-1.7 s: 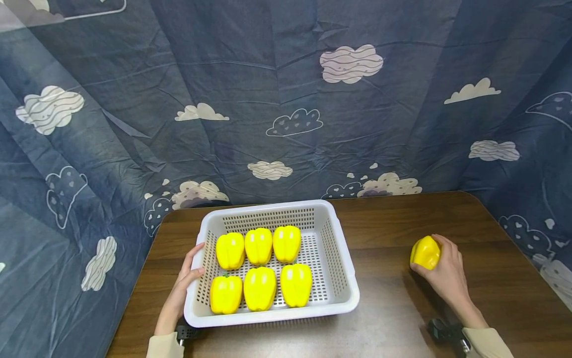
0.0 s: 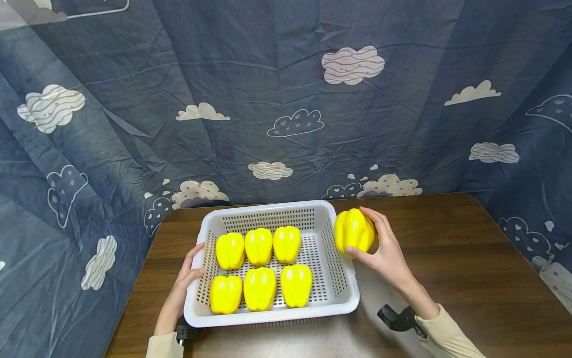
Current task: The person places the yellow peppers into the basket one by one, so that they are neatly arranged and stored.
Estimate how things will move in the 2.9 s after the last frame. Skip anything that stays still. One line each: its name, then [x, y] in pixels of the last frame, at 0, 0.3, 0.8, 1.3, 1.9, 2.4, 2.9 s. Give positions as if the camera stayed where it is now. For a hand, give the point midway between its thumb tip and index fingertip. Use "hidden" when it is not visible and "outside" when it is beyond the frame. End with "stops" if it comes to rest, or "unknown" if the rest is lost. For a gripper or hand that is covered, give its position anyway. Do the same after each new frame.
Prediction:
yellow bell pepper: [355, 232] [342, 233] [327, 238] [320, 243] [318, 248] [317, 251] [315, 258]
right hand: [361, 228] [348, 229] [332, 233] [325, 237] [322, 244] stops

